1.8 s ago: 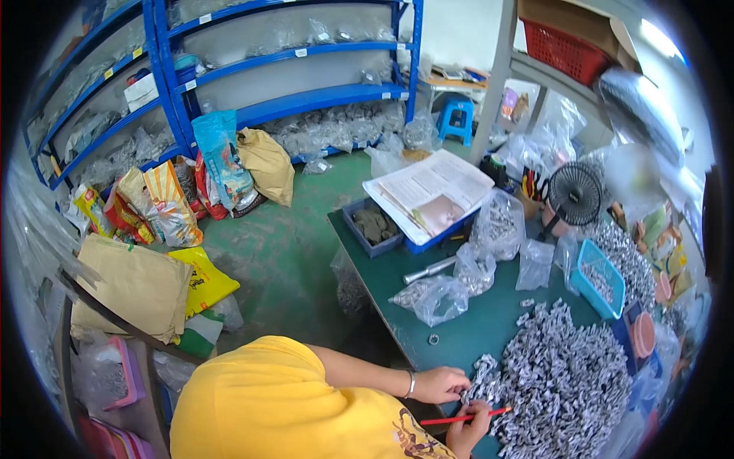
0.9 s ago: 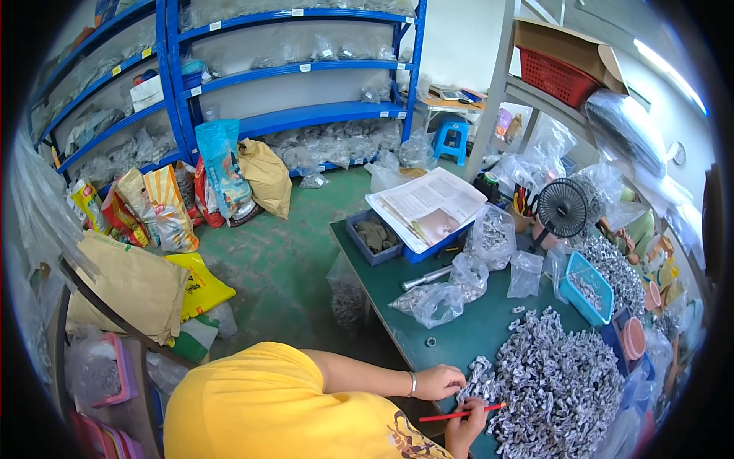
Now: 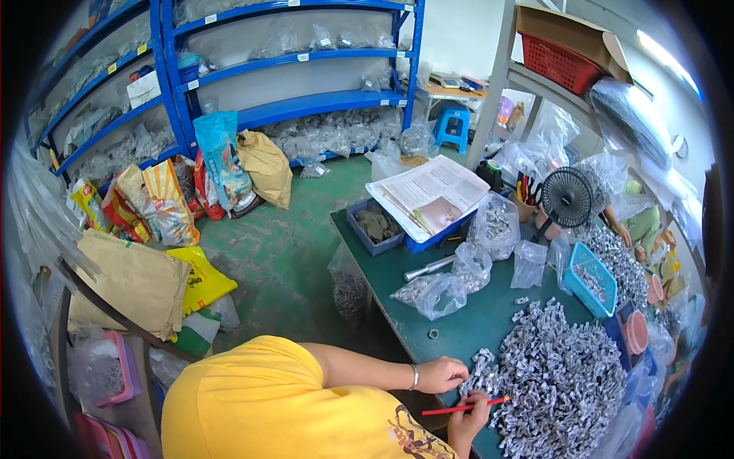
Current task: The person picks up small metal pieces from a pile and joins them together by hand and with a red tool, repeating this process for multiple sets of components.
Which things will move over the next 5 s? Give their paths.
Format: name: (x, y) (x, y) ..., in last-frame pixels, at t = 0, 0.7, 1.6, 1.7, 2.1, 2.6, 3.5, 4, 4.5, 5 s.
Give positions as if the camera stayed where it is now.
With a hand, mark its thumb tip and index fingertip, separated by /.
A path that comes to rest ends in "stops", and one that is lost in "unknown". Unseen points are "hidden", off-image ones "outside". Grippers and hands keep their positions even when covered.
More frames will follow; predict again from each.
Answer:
red pencil-like tool: (466, 407) (482, 408) hidden hidden hidden (486, 453) (466, 437) (469, 429) (475, 434) (481, 435)
knot-shaped metal piece: hidden hidden hidden hidden hidden (438, 362) (443, 389) (464, 391) (457, 399) (462, 404)
left hand: (460, 381)/(464, 378) (457, 385)/(460, 382) (440, 387)/(450, 377) (439, 384)/(447, 375) (435, 363)/(443, 365) (431, 365)/(437, 360) (443, 381)/(451, 379) (452, 388)/(460, 380) (447, 395)/(456, 387) (445, 403)/(454, 395)

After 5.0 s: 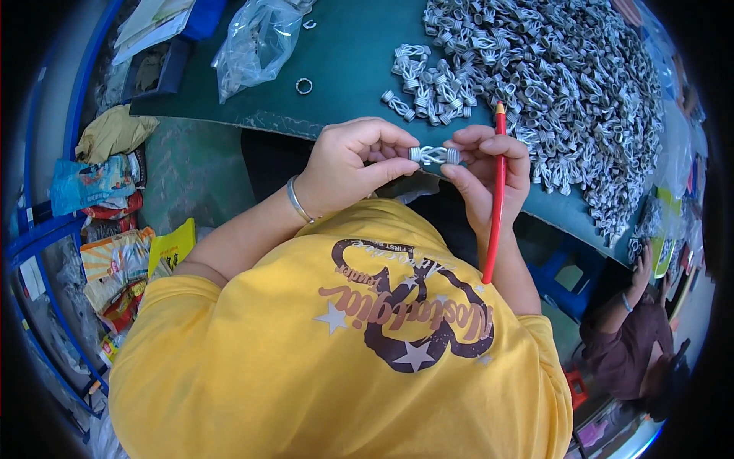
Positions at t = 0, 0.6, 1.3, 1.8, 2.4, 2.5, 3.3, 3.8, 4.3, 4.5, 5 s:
red pencil-like tool: (499, 194) (472, 207) (485, 199) (483, 192) (484, 191) (483, 191) (481, 217) (507, 213) (495, 188) (496, 192) (500, 199)
knot-shaped metal piece: (434, 155) (404, 181) hidden hidden hidden hidden hidden hidden hidden hidden hidden
knot-shaped metal piece: (398, 106) (398, 106) (399, 122) (416, 146) (420, 158) (421, 158) (394, 183) hidden hidden hidden hidden
knot-shaped metal piece: hidden hidden hidden hidden hidden hidden hidden (408, 97) (427, 150) (433, 152) (425, 164)
left hand: (407, 168)/(412, 148) (387, 193)/(388, 178) (385, 120)/(381, 111) (401, 156)/(400, 136) (403, 166)/(408, 148) (403, 167)/(410, 148) (378, 188)/(381, 176) (410, 103)/(406, 93) (406, 155)/(410, 134) (410, 161)/(413, 140) (395, 163)/(398, 150)
right hand: (446, 166)/(482, 142) (418, 188)/(441, 174) (443, 161)/(457, 158) (431, 161)/(457, 149) (439, 163)/(457, 154) (435, 167)/(458, 152) (433, 188)/(449, 186) (470, 170)/(483, 175) (447, 160)/(469, 147) (442, 168)/(475, 149) (440, 181)/(484, 158)

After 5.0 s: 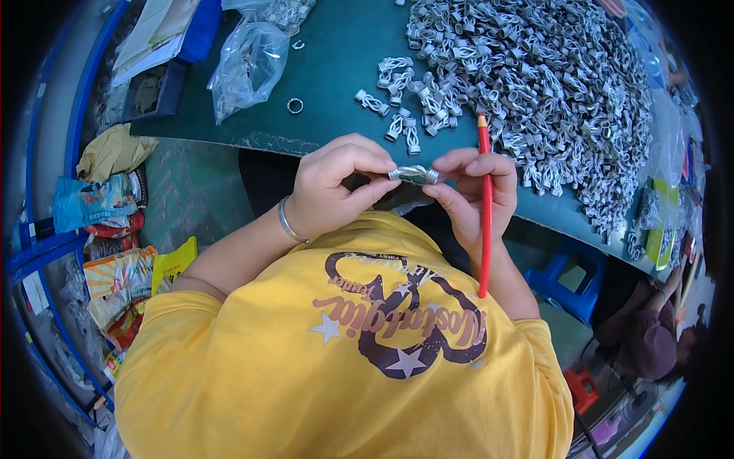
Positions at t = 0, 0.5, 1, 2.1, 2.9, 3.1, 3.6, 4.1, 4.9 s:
red pencil-like tool: (487, 205) (483, 213) (477, 214) (470, 196) (457, 215) (471, 209) (475, 186) (480, 195) (461, 212)
knot-shaped metal piece: (411, 137) (411, 137) (411, 137) (414, 168) (387, 197) hidden hidden hidden hidden
knot-shaped metal piece: (397, 124) (397, 124) (397, 124) (397, 124) (397, 124) (400, 112) (407, 150) (407, 164) (384, 197)
left hand: (384, 176)/(385, 164) (398, 196)/(391, 179) (396, 182)/(393, 166) (403, 179)/(406, 160) (384, 177)/(385, 162) (399, 127)/(399, 113) (390, 139)/(397, 141) (392, 175)/(396, 157) (373, 201)/(377, 185)
right hand: (428, 191)/(470, 166) (420, 194)/(458, 176) (434, 181)/(450, 180) (422, 179)/(450, 160) (404, 204)/(421, 186) (425, 178)/(440, 176) (432, 153)/(446, 144) (421, 183)/(461, 160) (403, 213)/(430, 193)

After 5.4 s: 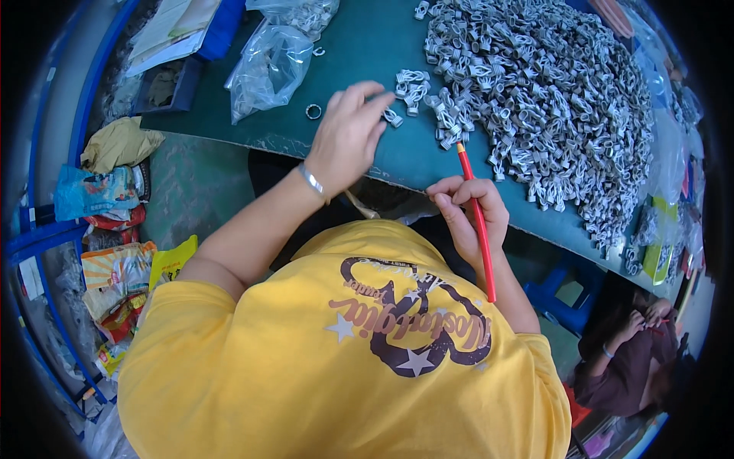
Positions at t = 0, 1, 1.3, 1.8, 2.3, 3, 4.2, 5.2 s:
red pencil-like tool: (481, 221) (484, 200) (496, 205) (484, 209) (467, 219) (468, 176) (481, 212) (491, 200)
knot-shaped metal piece: (391, 116) (428, 182) (432, 180) (420, 184) (410, 200) hidden hidden hidden
knot-shaped metal piece: hidden hidden hidden hidden hidden (436, 145) (414, 198) hidden
left hand: (380, 122)/(389, 106) (416, 190)/(418, 172) (410, 188)/(414, 172) (400, 195)/(402, 171) (406, 207)/(409, 189) (420, 143)/(428, 129) (398, 207)/(406, 192) (412, 175)/(420, 158)
right hand: (439, 197)/(455, 198) (443, 184)/(465, 172) (443, 191)/(482, 169) (431, 197)/(467, 180) (421, 204)/(444, 193) (445, 151)/(456, 148) (435, 199)/(463, 190) (447, 183)/(472, 172)

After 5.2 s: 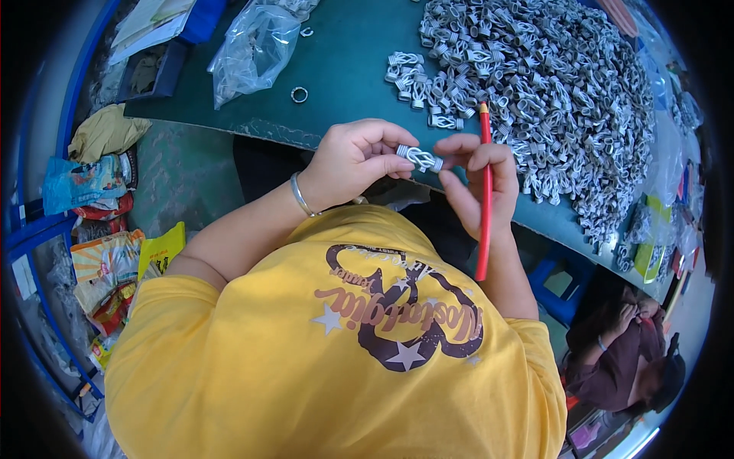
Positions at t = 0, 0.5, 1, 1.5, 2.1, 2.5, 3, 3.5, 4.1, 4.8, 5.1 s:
red pencil-like tool: (487, 192) (485, 194) (482, 183) (451, 152) (488, 180) (488, 198) (465, 202) (463, 206) (453, 135) (476, 149) (465, 142)
knot-shaped metal piece: (420, 158) (424, 164) (385, 196) hidden hidden hidden hidden hidden hidden hidden hidden
knot-shaped metal piece: (445, 120) (445, 120) (445, 120) (433, 137) (418, 158) (418, 168) (399, 180) (377, 184) hidden hidden hidden
left hand: (404, 162)/(413, 144) (405, 177)/(410, 155) (371, 207)/(374, 193) (383, 198)/(390, 178) (402, 166)/(404, 146) (394, 175)/(398, 153) (379, 195)/(384, 171) (376, 202)/(385, 176) (420, 141)/(433, 111) (418, 159)/(436, 116) (419, 151)/(433, 123)
right hand: (442, 172)/(468, 161) (432, 179)/(471, 163) (453, 155)/(471, 155) (445, 133)/(453, 128) (440, 158)/(462, 148) (429, 183)/(474, 167) (411, 189)/(445, 177) (422, 186)/(444, 182) (450, 121)/(456, 108) (474, 143)/(481, 133) (457, 128)/(474, 126)

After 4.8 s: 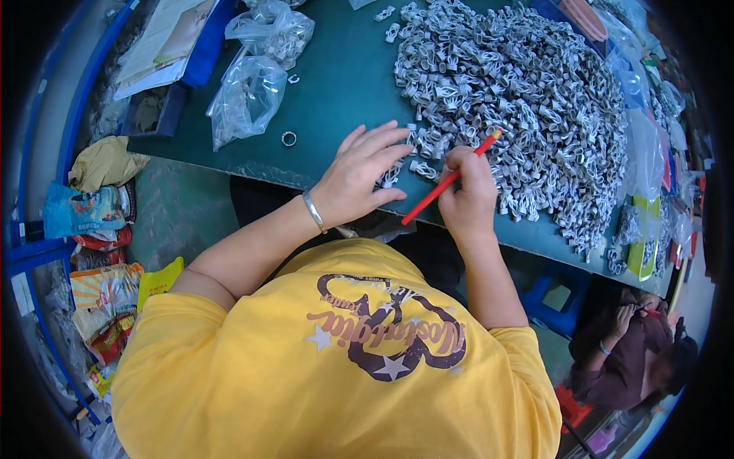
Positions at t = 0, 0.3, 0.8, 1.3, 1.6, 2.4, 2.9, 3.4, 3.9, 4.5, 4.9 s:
red pencil-like tool: (451, 178) (440, 173) (466, 213) (455, 227) (445, 236) (451, 223) (454, 241) (421, 193) (433, 235) (431, 255) (420, 251)
knot-shaped metal piece: hidden hidden (415, 176) (413, 195) (402, 211) hidden hidden hidden hidden hidden hidden
knot-shaped metal piece: hidden hidden hidden (421, 171) (421, 171) (410, 197) (407, 213) hidden hidden hidden hidden
knot-shaped metal piece: hidden hidden hidden hidden hidden hidden hidden hidden (398, 210) (392, 225) (374, 227)
left hand: (398, 192)/(411, 151) (399, 185)/(409, 158) (401, 187)/(405, 159) (391, 206)/(398, 185) (390, 215)/(395, 197) (395, 203)/(401, 184) (390, 218)/(394, 199) (356, 231)/(363, 212) (382, 218)/(387, 203) (380, 235)/(376, 219) (358, 231)/(361, 218)
right hand: (449, 172)/(454, 163) (433, 160)/(447, 157) (436, 186)/(454, 181) (421, 208)/(459, 200) (408, 224)/(448, 217) (425, 208)/(449, 204) (415, 226)/(459, 221) (405, 176)/(421, 174) (408, 213)/(431, 219) (403, 234)/(434, 237) (391, 230)/(418, 233)

